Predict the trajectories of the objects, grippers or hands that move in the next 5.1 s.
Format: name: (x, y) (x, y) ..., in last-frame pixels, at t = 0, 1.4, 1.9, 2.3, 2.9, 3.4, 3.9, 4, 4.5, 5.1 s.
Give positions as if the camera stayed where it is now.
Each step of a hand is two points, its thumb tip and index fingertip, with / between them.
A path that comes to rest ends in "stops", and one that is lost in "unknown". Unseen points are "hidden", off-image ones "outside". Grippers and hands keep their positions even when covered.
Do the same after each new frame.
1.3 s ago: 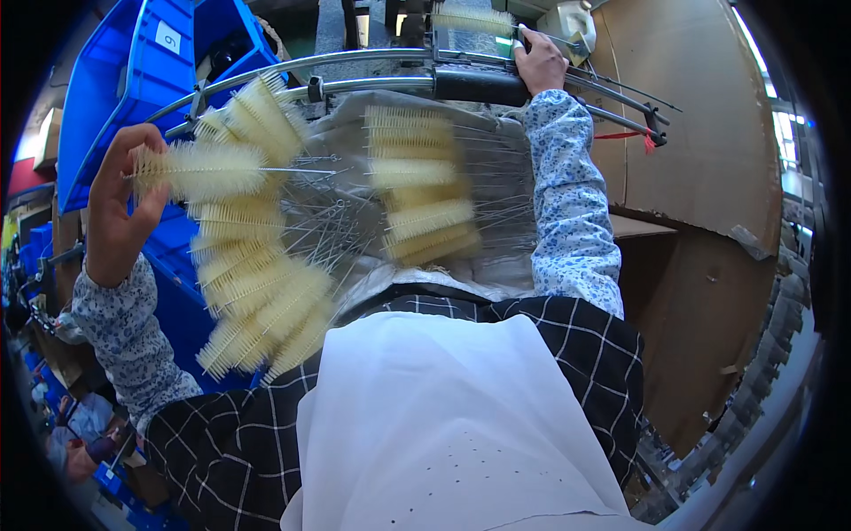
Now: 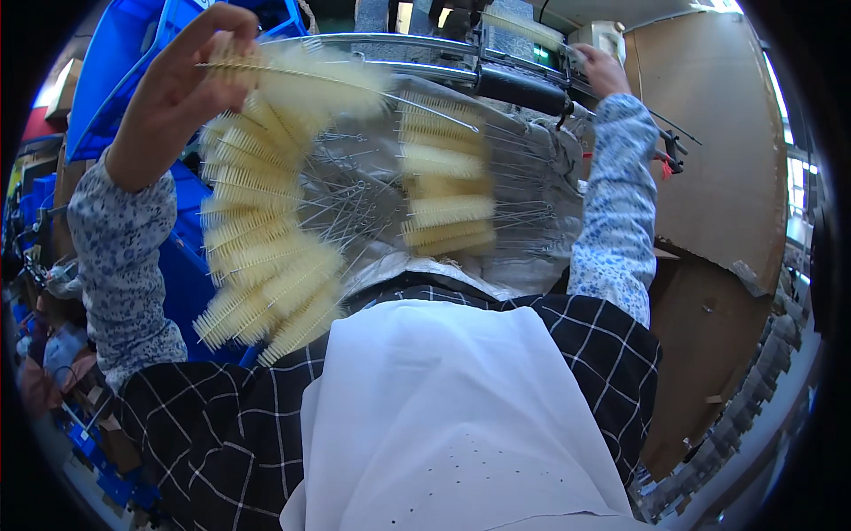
sliding carriage with black grip: (521, 90) (521, 90) (521, 90) (513, 90) (402, 74) (509, 89) (521, 89) stops
yellow bottle brush: (312, 80) (501, 30) (500, 22) (509, 26) (413, 6) (506, 28) (507, 126) hidden hidden hidden
yellow bottle brush: hidden (274, 103) (262, 91) (244, 94) (236, 84) (206, 65) (416, 79) (475, 85) (516, 31) (507, 23)
left hand: (226, 91)/(252, 29) (239, 91)/(252, 65) (218, 86)/(234, 48) (202, 94)/(216, 53) (190, 83)/(204, 42) (139, 82)/(152, 41) (365, 42)/(370, 12) (411, 76)/(429, 28) (289, 77)/(295, 46) (294, 72)/(293, 51)
right hand: (580, 53)/(574, 45) (528, 48)/(521, 30) (520, 39)/(510, 20) (550, 55)/(558, 38) (466, 30)/(468, 19) (549, 52)/(549, 40) (588, 126)/(572, 109) (546, 136)/(515, 107) (528, 47)/(523, 34) (520, 36)/(516, 12)

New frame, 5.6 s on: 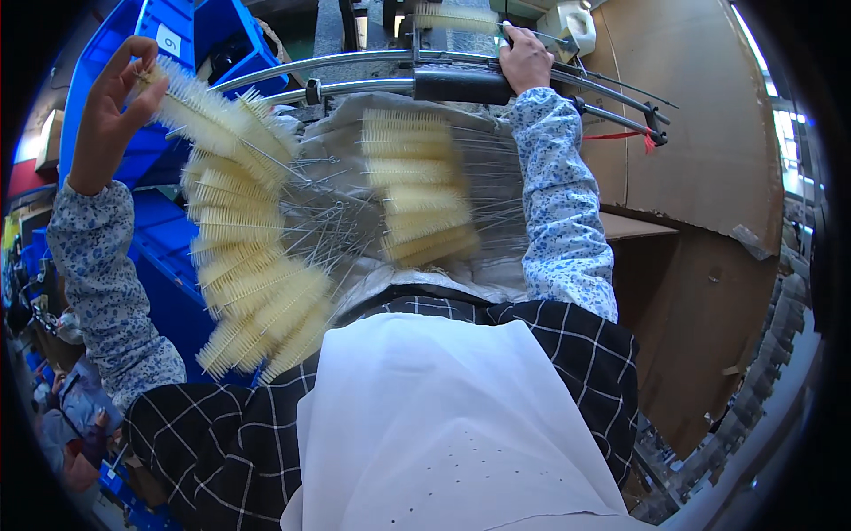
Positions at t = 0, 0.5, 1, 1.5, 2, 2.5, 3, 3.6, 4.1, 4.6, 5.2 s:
sliding carriage with black grip: (463, 85) (366, 87) (486, 86) (486, 87) (486, 87) (486, 87) (486, 85) (369, 84) (478, 84) (487, 86) (487, 86)
yellow bottle brush: (457, 19) (373, 17) (476, 22) (410, 167) stops
yellow bottle brush: (206, 113) (207, 106) (179, 76) (430, 72) (466, 30) (458, 19) (476, 21) (377, 15) (473, 21) (489, 64) (427, 113)
yellow bottle brush: hidden hidden hidden hidden (266, 132) (252, 122) (216, 96) (215, 93) (173, 86) (366, 47) (468, 25)
left hand: (157, 87)/(160, 54) (149, 85)/(153, 47) (108, 83)/(111, 61) (350, 50)/(352, 26) (249, 123)/(251, 99) (225, 110)/(232, 90) (172, 93)/(180, 56) (168, 92)/(177, 54) (115, 96)/(116, 61) (301, 26)/(301, 1) (228, 156)/(239, 127)
right hand: (505, 43)/(507, 24) (422, 33)/(428, 19) (534, 32)/(533, 24) (545, 95)/(521, 72) (494, 40)/(483, 23) (475, 28)/(465, 14) (521, 44)/(525, 25) (432, 31)/(433, 18) (518, 40)/(516, 29) (563, 70)/(550, 62) (500, 38)/(491, 26)

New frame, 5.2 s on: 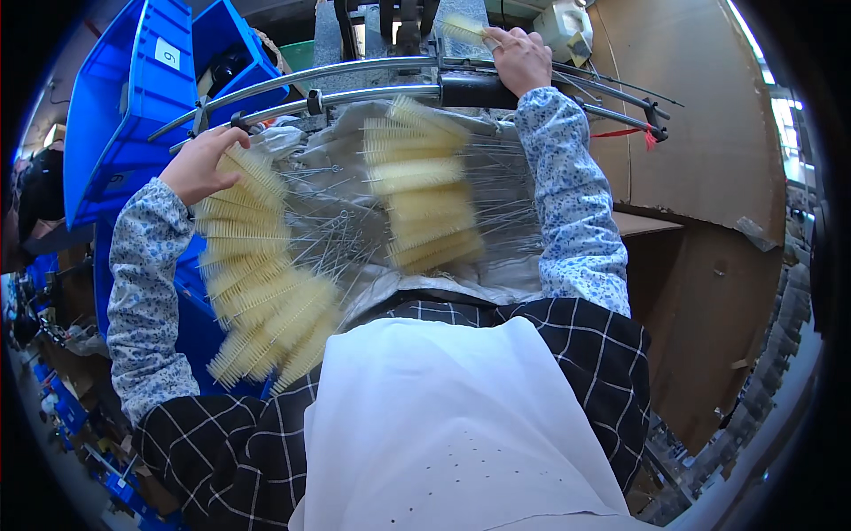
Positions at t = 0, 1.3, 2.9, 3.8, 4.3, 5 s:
yellow bottle brush: (253, 173) (214, 140) (454, 80) (459, 30) (463, 30) (477, 24)
left hand: (233, 173)/(242, 144) (165, 141)/(174, 101) (397, 62)/(406, 35) (467, 239)/(459, 171) (438, 248)/(458, 176) (234, 311)/(227, 279)
right hand: (497, 43)/(487, 31) (523, 50)/(530, 30) (548, 68)/(533, 59) (487, 42)/(474, 26) (490, 40)/(473, 24) (520, 46)/(525, 27)

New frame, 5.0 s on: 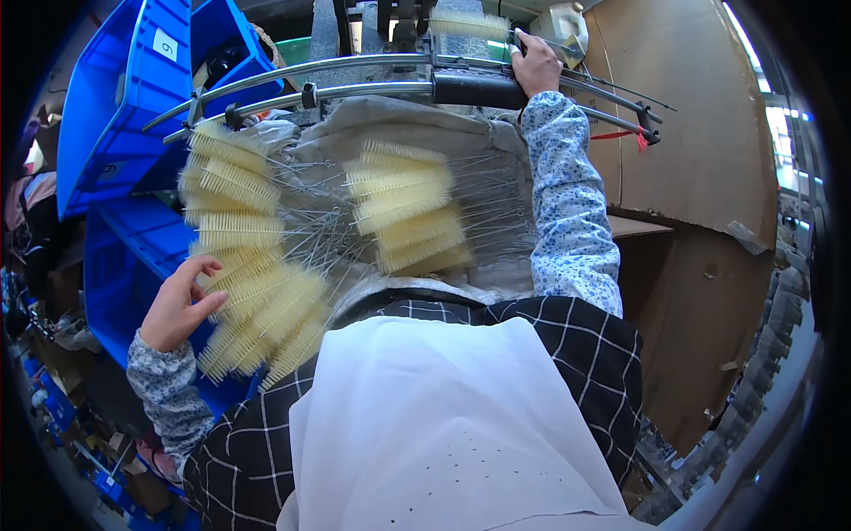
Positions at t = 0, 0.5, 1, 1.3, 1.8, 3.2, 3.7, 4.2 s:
sliding carriage with black grip: (480, 89) (389, 83) (454, 81) (482, 84) (482, 84) (481, 84) (402, 83) (414, 81)
yellow bottle brush: (469, 25) (389, 15) (449, 16) (479, 21) hidden hidden hidden hidden
yellow bottle brush: (242, 265) (238, 271) (211, 245) (131, 226) (375, 110) (471, 20) (401, 14) (416, 13)
yellow bottle brush: hidden hidden hidden hidden hidden (163, 163) (160, 164) (174, 148)
left hand: (222, 304)/(215, 272) (217, 305)/(211, 273) (160, 271)/(155, 255) (77, 271)/(65, 253) (327, 130)/(332, 89) (105, 182)/(105, 142) (102, 188)/(99, 139) (106, 167)/(105, 119)
right hand: (511, 48)/(517, 29) (441, 36)/(442, 24) (497, 40)/(498, 25) (542, 32)/(539, 24) (421, 119)/(402, 97) (515, 44)/(523, 24) (449, 33)/(452, 21) (463, 34)/(465, 19)

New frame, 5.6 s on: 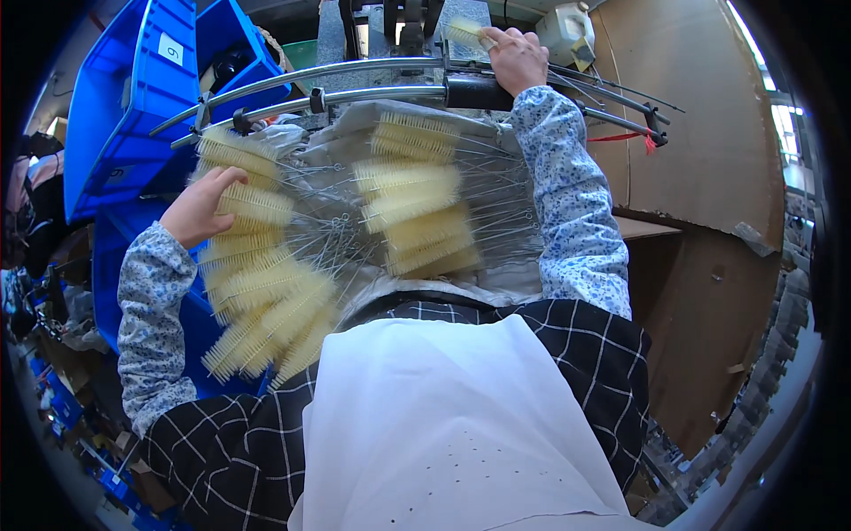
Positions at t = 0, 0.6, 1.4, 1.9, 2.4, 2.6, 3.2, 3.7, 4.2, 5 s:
sliding carriage with black grip: (488, 93) (488, 93) (468, 93) (370, 97) (476, 93) (483, 95) (483, 95) (483, 95) (483, 95) (392, 94)
yellow bottle brush: (469, 33) (459, 31) (461, 26) (375, 29) (468, 30) (475, 28) hidden hidden hidden hidden
yellow bottle brush: (253, 204) (183, 189) (193, 164) (184, 166) (174, 157) (207, 132) (363, 103) (456, 37) (458, 29) (387, 26)
yellow bottle brush: hidden hidden hidden hidden hidden hidden hidden (241, 174) (221, 143) (179, 151)
left hand: (229, 212)/(241, 178) (143, 194)/(144, 158) (143, 180)/(142, 138) (134, 181)/(133, 136) (110, 177)/(111, 131) (119, 145)/(137, 95) (331, 128)/(330, 89) (214, 186)/(222, 157) (186, 156)/(194, 119) (134, 173)/(140, 133)
right hand: (491, 44)/(484, 32) (488, 40)/(477, 25) (505, 50)/(508, 30) (429, 43)/(428, 31) (510, 46)/(511, 35) (536, 37)/(535, 31) (417, 100)/(405, 89) (481, 44)/(472, 32) (489, 37)/(483, 17) (444, 45)/(444, 32)

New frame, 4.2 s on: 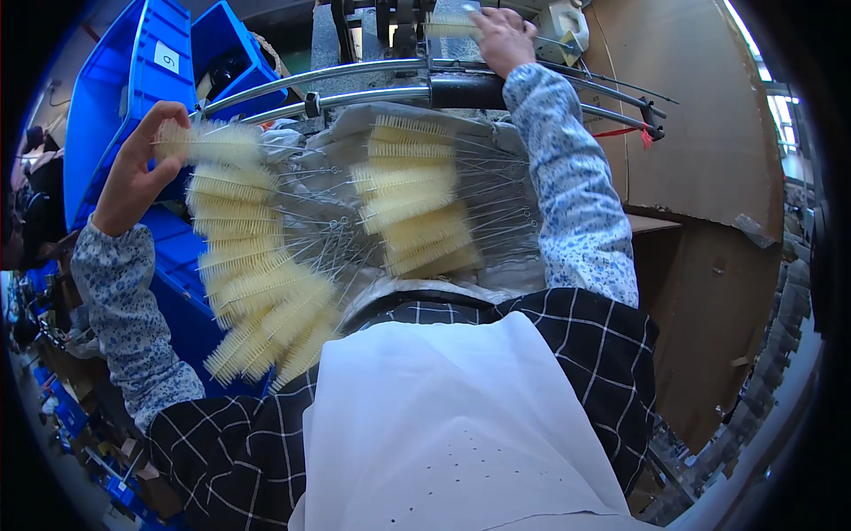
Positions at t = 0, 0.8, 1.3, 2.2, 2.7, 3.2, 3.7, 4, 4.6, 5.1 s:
sliding carriage with black grip: (475, 90) (385, 92) (440, 87) (474, 91) (474, 91) (474, 91) (469, 91) (427, 91) (414, 90) (484, 88)
yellow bottle brush: (449, 25) (378, 24) (431, 25) hidden hidden hidden hidden hidden hidden hidden
yellow bottle brush: (213, 143) (170, 152) (169, 149) (370, 114) (447, 31) (444, 26) (459, 26) (419, 25) (410, 24) (472, 25)
yellow bottle brush: hidden hidden hidden hidden (234, 192) (213, 171) (201, 172) (176, 177) (179, 169) (250, 131)
left hand: (178, 158)/(186, 120) (126, 176)/(131, 135) (123, 176)/(122, 143) (303, 154)/(301, 93) (207, 205)/(212, 174) (173, 182)/(177, 147) (146, 184)/(148, 140) (130, 191)/(131, 147) (121, 182)/(123, 144) (162, 151)/(175, 107)
right hand: (481, 33)/(474, 13) (436, 41)/(436, 29) (480, 45)/(477, 29) (422, 100)/(406, 89) (475, 43)/(461, 27) (467, 30)/(452, 19) (502, 45)/(507, 28) (468, 43)/(471, 28) (461, 43)/(461, 30) (537, 38)/(533, 32)

